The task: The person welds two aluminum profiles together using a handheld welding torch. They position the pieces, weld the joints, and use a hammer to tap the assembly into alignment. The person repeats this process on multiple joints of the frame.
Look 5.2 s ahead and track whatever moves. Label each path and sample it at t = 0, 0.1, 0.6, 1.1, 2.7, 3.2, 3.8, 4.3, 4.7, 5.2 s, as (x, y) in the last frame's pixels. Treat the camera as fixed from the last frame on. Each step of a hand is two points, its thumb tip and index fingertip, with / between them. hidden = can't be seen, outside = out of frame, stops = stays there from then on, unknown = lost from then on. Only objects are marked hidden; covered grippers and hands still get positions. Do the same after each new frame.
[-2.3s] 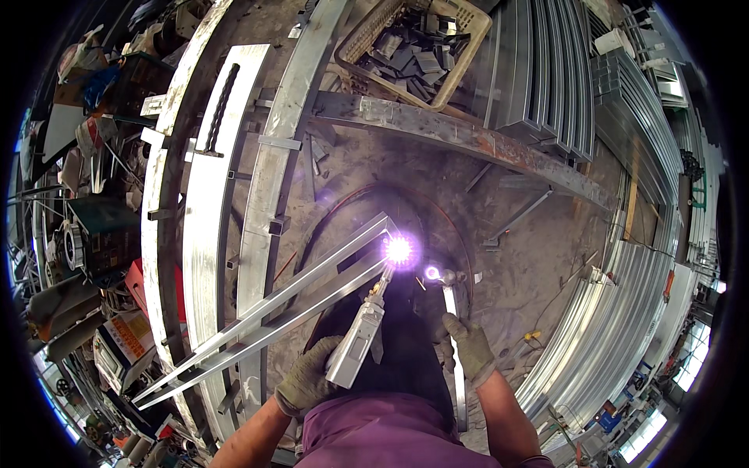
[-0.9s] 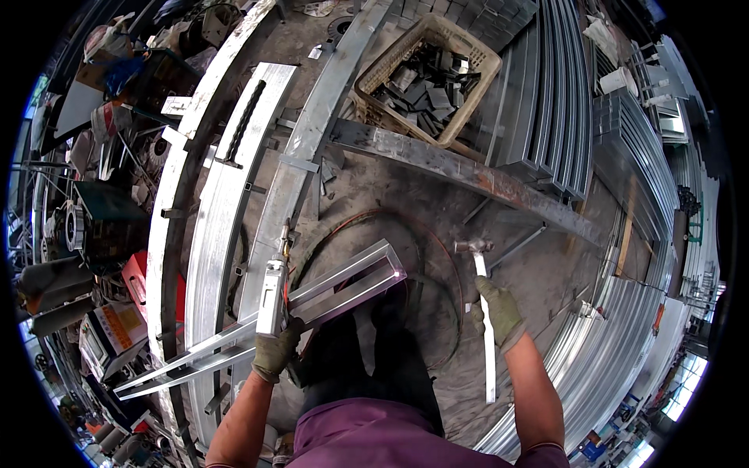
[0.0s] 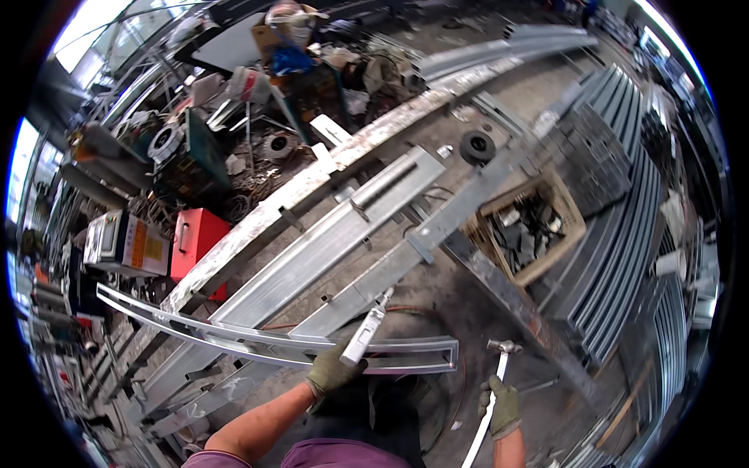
handheld welding torch: (365, 332) (365, 332) (364, 345) (323, 318) (332, 311) (337, 319) (358, 361) (358, 369) (315, 357) (307, 342)
metal-handled hammer: (494, 388) (486, 376) (497, 365) (476, 400) (467, 396) (463, 397) (484, 376) (501, 373) (469, 371) (485, 361)
long narrow aluminum frame: (276, 347) (272, 345) (304, 350) (333, 350) (328, 356) (325, 359) (304, 341) (315, 342) (341, 346) (344, 345)
left hand: (365, 364)/(355, 337) (367, 364)/(357, 343) (365, 370)/(355, 351) (334, 355)/(333, 351) (338, 349)/(334, 345) (349, 353)/(339, 351) (357, 380)/(349, 356) (359, 385)/(348, 356) (337, 378)/(329, 363) (334, 369)/(326, 355)
right hand: (493, 375)/(483, 387) (484, 365)/(475, 373) (489, 368)/(478, 375) (468, 392)/(453, 401) (451, 386)/(443, 399) (453, 392)/(446, 405) (478, 374)/(471, 389) (495, 366)/(489, 379) (463, 370)/(451, 384) (471, 364)/(464, 377)

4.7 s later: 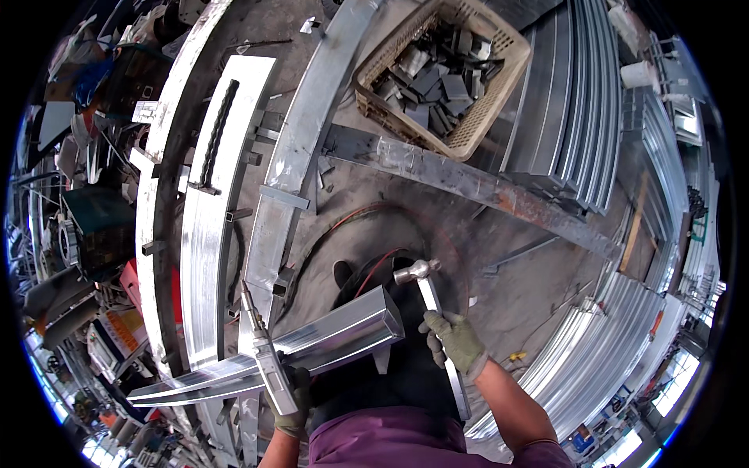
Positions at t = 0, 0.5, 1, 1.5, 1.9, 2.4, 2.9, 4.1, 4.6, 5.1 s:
handheld welding torch: (270, 366) (250, 362) (254, 358) (286, 339) (264, 381) (250, 398) (298, 391) (497, 352) (491, 340) (495, 343)
metal-handled hammer: (435, 318) (453, 294) (446, 310) (376, 267) (225, 236) (203, 265) stops
long narrow aluminum frame: (275, 359) (275, 359) (273, 360) (216, 386) (204, 394) (190, 396) (241, 400) (256, 382) (264, 383) (265, 382)
left hand: (302, 373)/(287, 362) (292, 372)/(278, 358) (299, 372)/(286, 359) (316, 362)/(302, 351) (295, 383)/(286, 380) (283, 401)/(270, 397) (343, 414)/(337, 396) (321, 351)/(280, 325) stops
right hand: (429, 312)/(424, 330) (438, 299)/(436, 315) (432, 321)/(433, 335) (370, 272)/(376, 276) (229, 242)/(228, 200) (221, 294)/(221, 275) (300, 422)/(293, 395) (495, 380)/(494, 359) (494, 367)/(489, 347) (493, 365)/(488, 349)

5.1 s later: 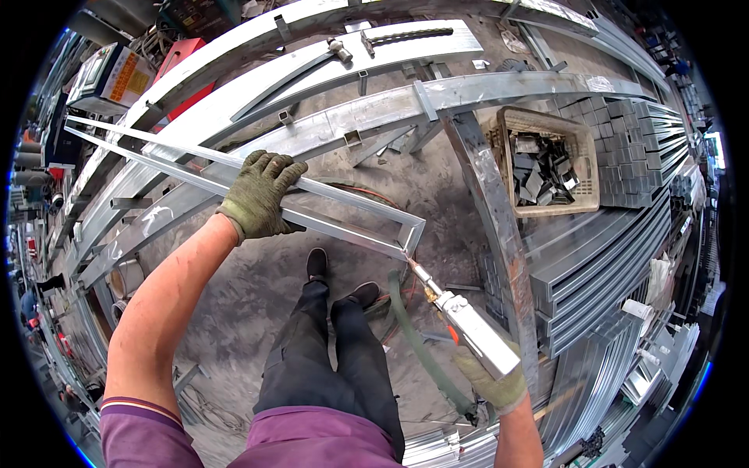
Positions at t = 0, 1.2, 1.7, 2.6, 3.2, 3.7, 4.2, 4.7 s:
handheld welding torch: (474, 331) (481, 316) (481, 314) (486, 311) (487, 312) (489, 314) (498, 316) (488, 311)
right hand: (455, 354)/(462, 334) (467, 348)/(471, 325) (469, 347)/(470, 327) (471, 338)/(474, 313) (475, 341)/(476, 313) (475, 344)/(479, 318) (485, 345)/(488, 320) (476, 339)/(479, 315)

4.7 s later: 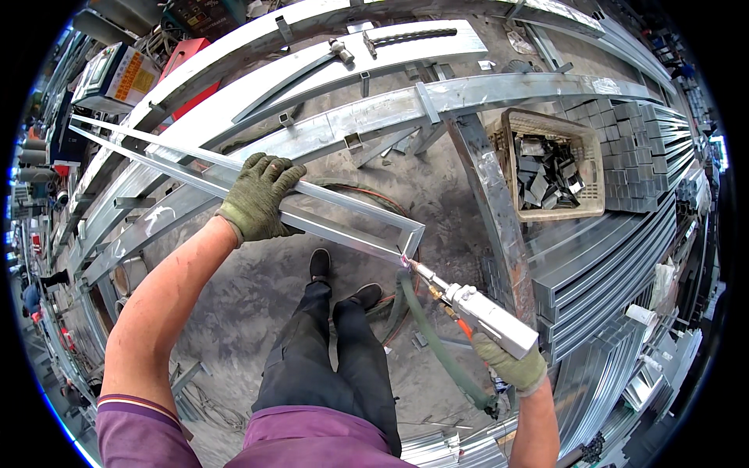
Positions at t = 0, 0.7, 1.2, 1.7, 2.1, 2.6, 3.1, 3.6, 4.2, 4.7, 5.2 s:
handheld welding torch: (487, 318) (483, 316) (485, 317) (485, 319) (486, 322) (479, 332) (485, 325) (480, 322) (481, 323) stops
right hand: (474, 346)/(477, 321) (472, 347)/(475, 322) (470, 348)/(473, 323) (471, 348)/(474, 320) (471, 352)/(476, 325) (466, 357)/(472, 336) (469, 354)/(475, 330) stops

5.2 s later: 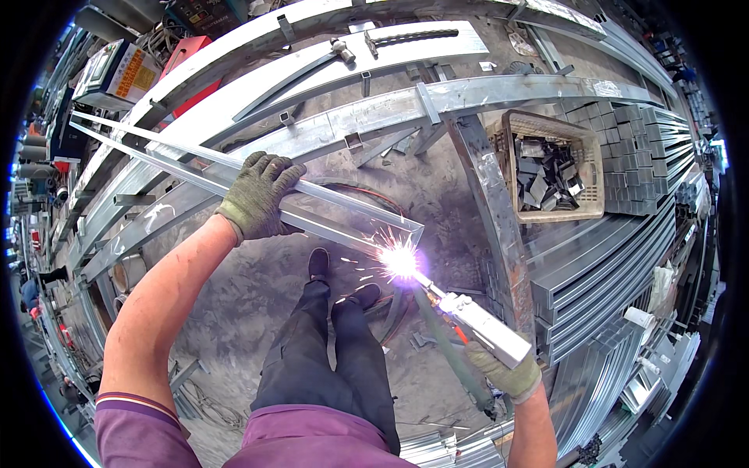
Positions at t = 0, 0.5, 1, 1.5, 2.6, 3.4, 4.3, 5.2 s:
handheld welding torch: (485, 328) (478, 340) (457, 348) (453, 346) (453, 346) (452, 350) (461, 356) (458, 345)
right hand: (466, 354)/(470, 330) (457, 360)/(468, 346) (433, 371)/(446, 353) (429, 370)/(444, 350) (430, 363)/(443, 353) (430, 369)/(442, 352) (436, 376)/(450, 361) (433, 366)/(445, 352)

